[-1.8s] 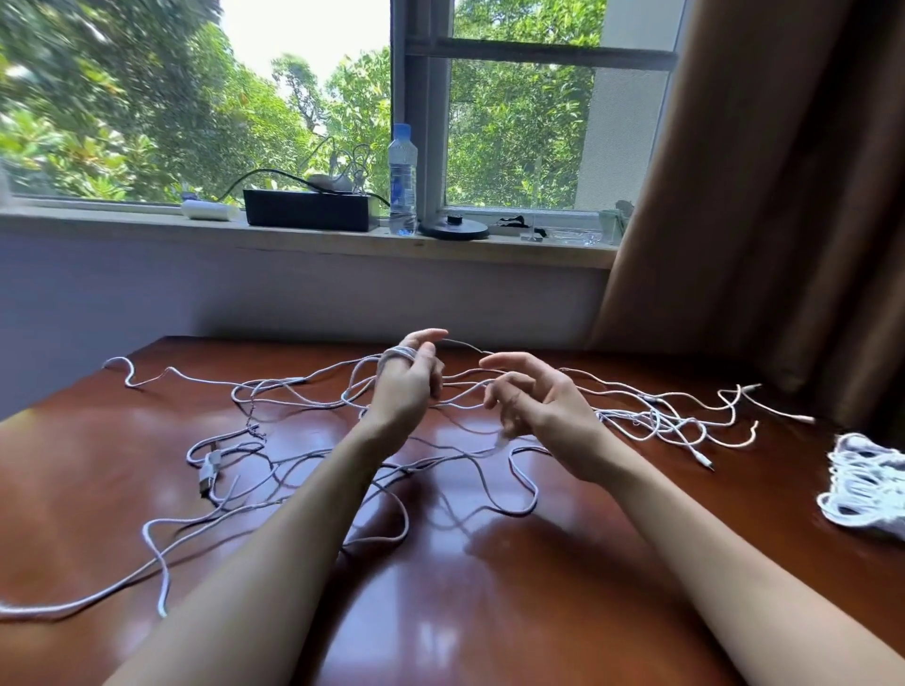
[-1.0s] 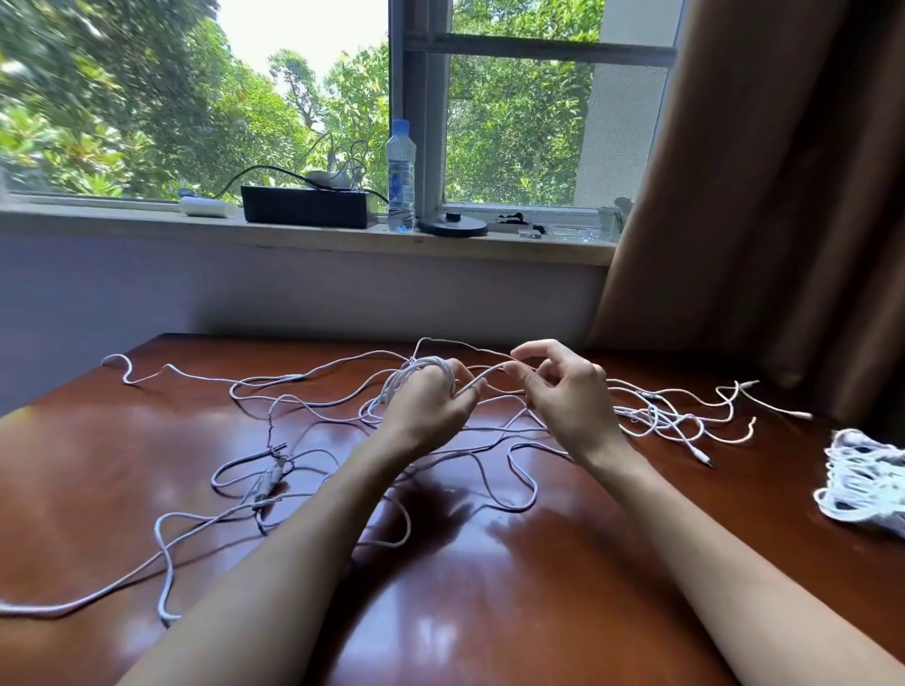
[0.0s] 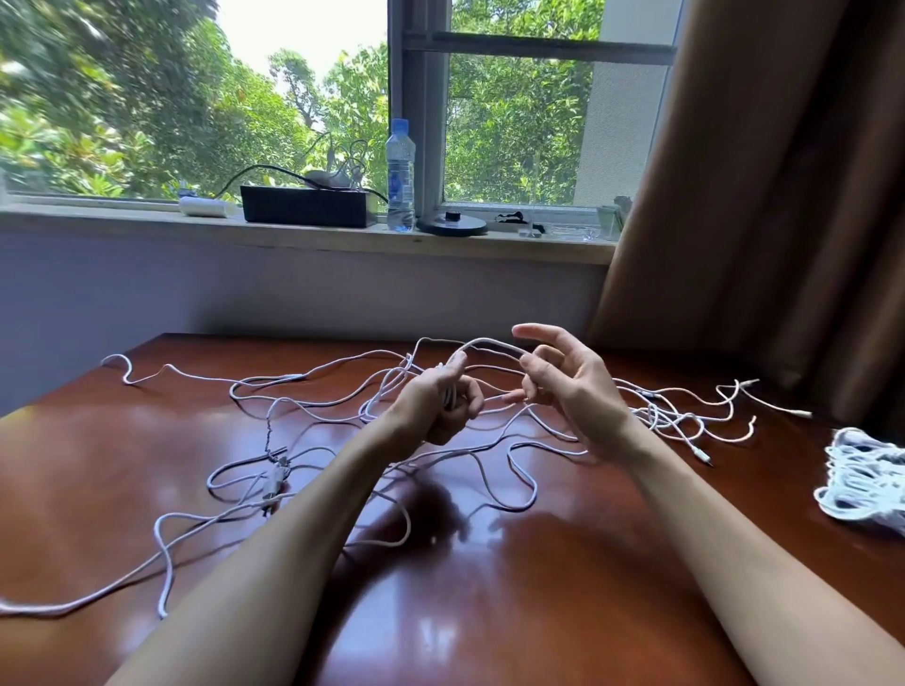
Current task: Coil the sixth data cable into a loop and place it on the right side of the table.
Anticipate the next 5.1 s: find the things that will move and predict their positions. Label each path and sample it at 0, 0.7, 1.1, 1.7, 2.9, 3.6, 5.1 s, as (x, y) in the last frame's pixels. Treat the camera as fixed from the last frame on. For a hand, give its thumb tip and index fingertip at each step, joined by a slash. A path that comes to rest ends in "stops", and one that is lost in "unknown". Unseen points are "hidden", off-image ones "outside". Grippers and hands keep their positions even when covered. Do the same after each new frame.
white USB data cable: (452, 371) (402, 352) (407, 352) (404, 353) (453, 377) (458, 386) (414, 369)
left hand: (466, 352)/(474, 412) (406, 324)/(418, 349) (390, 317)/(419, 299) (436, 337)/(424, 303) (489, 380)/(495, 422) (467, 358)/(486, 395) (418, 346)/(401, 332)
right hand: (521, 360)/(512, 337) (512, 375)/(510, 377) (485, 412)/(488, 414) (491, 384)/(482, 376) (501, 356)/(528, 367) (515, 366)/(531, 375) (493, 416)/(477, 405)

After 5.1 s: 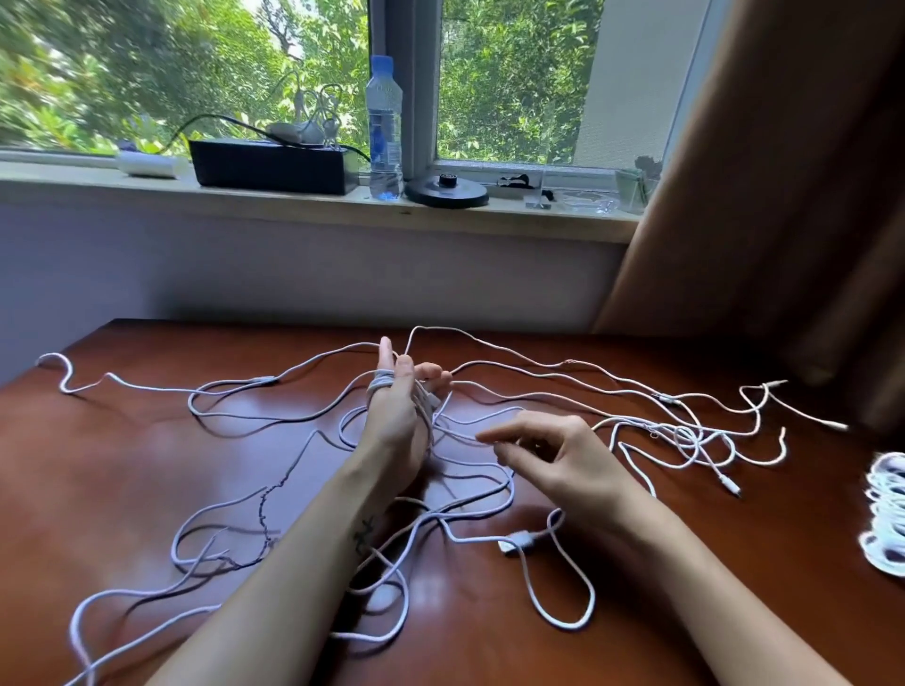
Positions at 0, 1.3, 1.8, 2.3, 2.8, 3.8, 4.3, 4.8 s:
white USB data cable: (403, 388) (478, 434) (485, 443) (495, 448) (493, 442) (496, 434) (505, 430) (507, 426)
left hand: (407, 357)/(387, 334) (526, 441)/(526, 478) (525, 459)/(524, 495) (518, 456)/(499, 489) (513, 452)/(497, 457) (499, 425)/(503, 431) (498, 435)/(500, 440) (490, 426)/(496, 433)
right hand: (498, 449)/(478, 438) (512, 422)/(498, 407) (511, 438)/(481, 416) (513, 428)/(495, 422) (511, 444)/(503, 429) (525, 419)/(526, 444) (531, 407)/(544, 435) (534, 405)/(529, 426)

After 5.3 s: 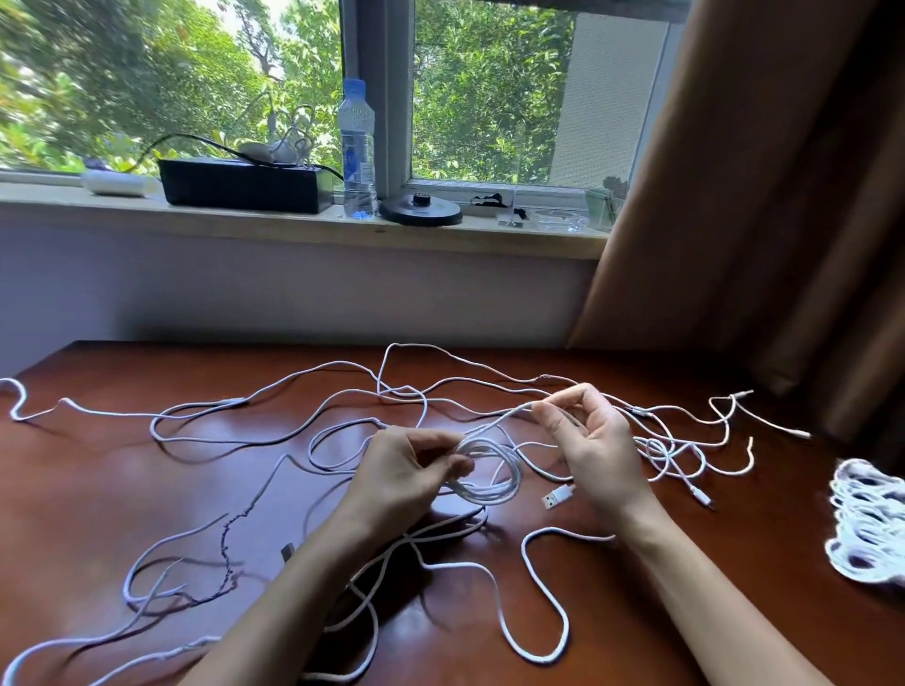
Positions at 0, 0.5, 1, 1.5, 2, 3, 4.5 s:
white USB data cable: (485, 468) (469, 431) (439, 428) (446, 433) (472, 458) (510, 485) (462, 444)
left hand: (464, 464)/(481, 450) (443, 427)/(455, 428) (418, 417)/(429, 422) (432, 422)/(441, 428) (467, 440)/(478, 442) (479, 474)/(490, 490) (426, 423)/(417, 464)
right hand: (535, 408)/(543, 413) (516, 429)/(531, 439) (468, 493)/(469, 486) (468, 466)/(466, 469) (490, 449)/(476, 449) (522, 420)/(512, 429) (464, 494)/(465, 493)

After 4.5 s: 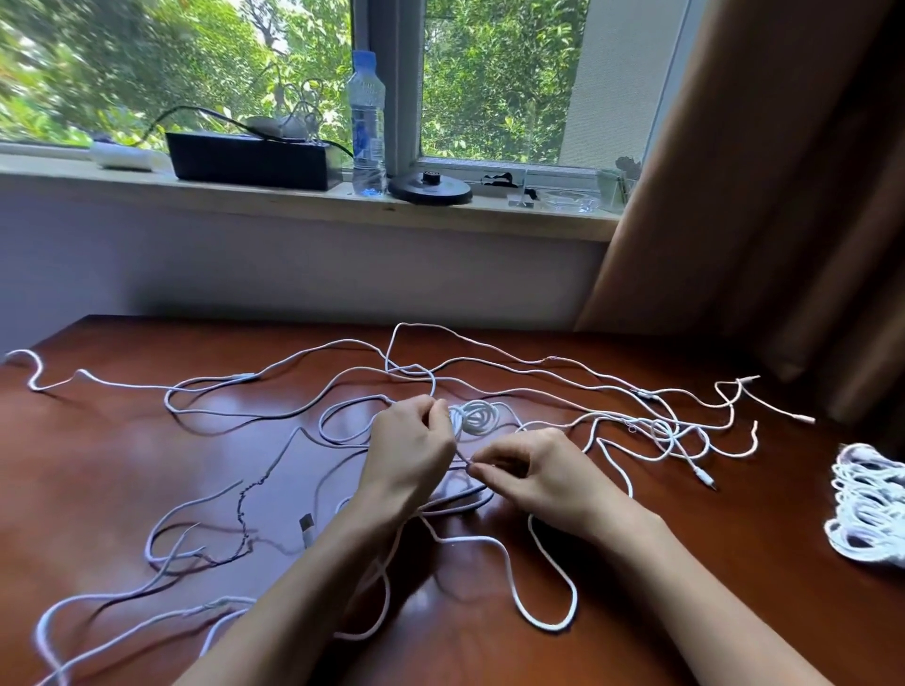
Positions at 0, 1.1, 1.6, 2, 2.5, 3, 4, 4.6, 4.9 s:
white USB data cable: (471, 420) (486, 444) (493, 448) (488, 456) (503, 460) (513, 440) (452, 390) (470, 396) (477, 397)
left hand: (435, 399)/(426, 438) (476, 422)/(471, 455) (495, 449)/(476, 468) (483, 462)/(470, 465) (488, 464)/(477, 467) (492, 448)/(498, 459) (443, 394)/(451, 401) (464, 400)/(468, 411) (471, 402)/(471, 394)
right hand: (472, 467)/(473, 467) (500, 423)/(496, 427) (505, 425)/(499, 433) (510, 427)/(502, 436) (510, 412)/(504, 427) (519, 410)/(515, 421) (492, 419)/(487, 406) (488, 412)/(487, 420) (488, 413)/(479, 435)

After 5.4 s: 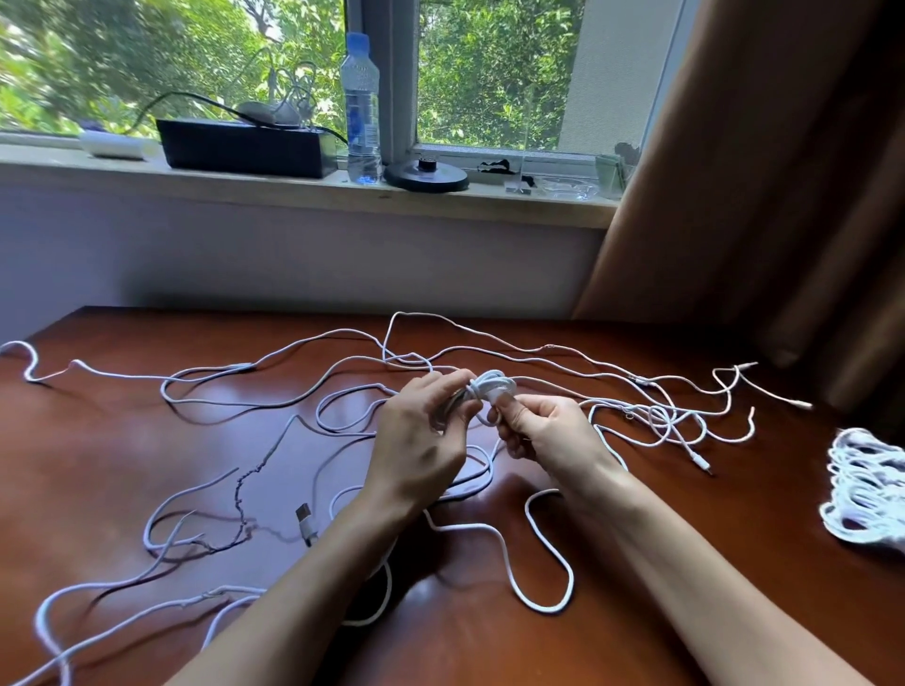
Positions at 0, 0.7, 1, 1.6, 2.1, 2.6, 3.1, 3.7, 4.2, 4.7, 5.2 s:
white USB data cable: (484, 388) (479, 383) (486, 387) (487, 394) (498, 406) (488, 396) (491, 398) (477, 403) (490, 407) (550, 419) (701, 447)
left hand: (469, 400)/(474, 373) (460, 400)/(474, 369) (461, 404)/(473, 374) (466, 411)/(480, 381) (478, 417)/(498, 387) (465, 404)/(483, 378) (472, 402)/(487, 389) (457, 402)/(455, 401) (473, 412)/(465, 413) (532, 431)/(530, 410) (687, 454)/(674, 434)
right hand: (494, 393)/(487, 424) (491, 390)/(480, 409) (491, 396)/(488, 420) (495, 401)/(495, 426) (499, 411)/(503, 436) (497, 391)/(493, 361) (505, 393)/(504, 406) (515, 401)/(516, 403) (505, 419)/(526, 399) (574, 427)/(595, 411) (735, 471)/(758, 463)

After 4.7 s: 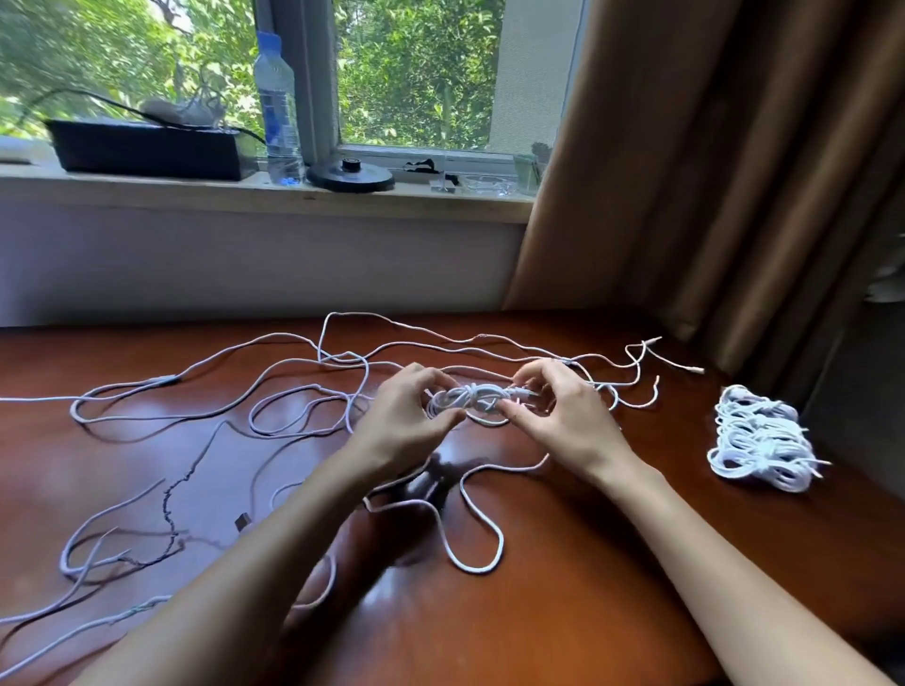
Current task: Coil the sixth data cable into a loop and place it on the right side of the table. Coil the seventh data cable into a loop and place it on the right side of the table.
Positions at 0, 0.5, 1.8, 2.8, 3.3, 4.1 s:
white USB data cable: (478, 400) (601, 410) (726, 469) (749, 473) stops
white USB data cable: (431, 508) (431, 508) (431, 508) (433, 427) (427, 425) (448, 452)
left hand: (461, 413)/(458, 394) (594, 418)/(584, 402) (737, 487)/(715, 456) (574, 419)/(575, 384) (556, 403)/(555, 392) (498, 333)/(503, 359)
right hand: (498, 405)/(515, 389) (634, 428)/(651, 419) (776, 491)/(790, 472) (614, 426)/(610, 404) (593, 407)/(585, 393) (516, 373)/(507, 360)

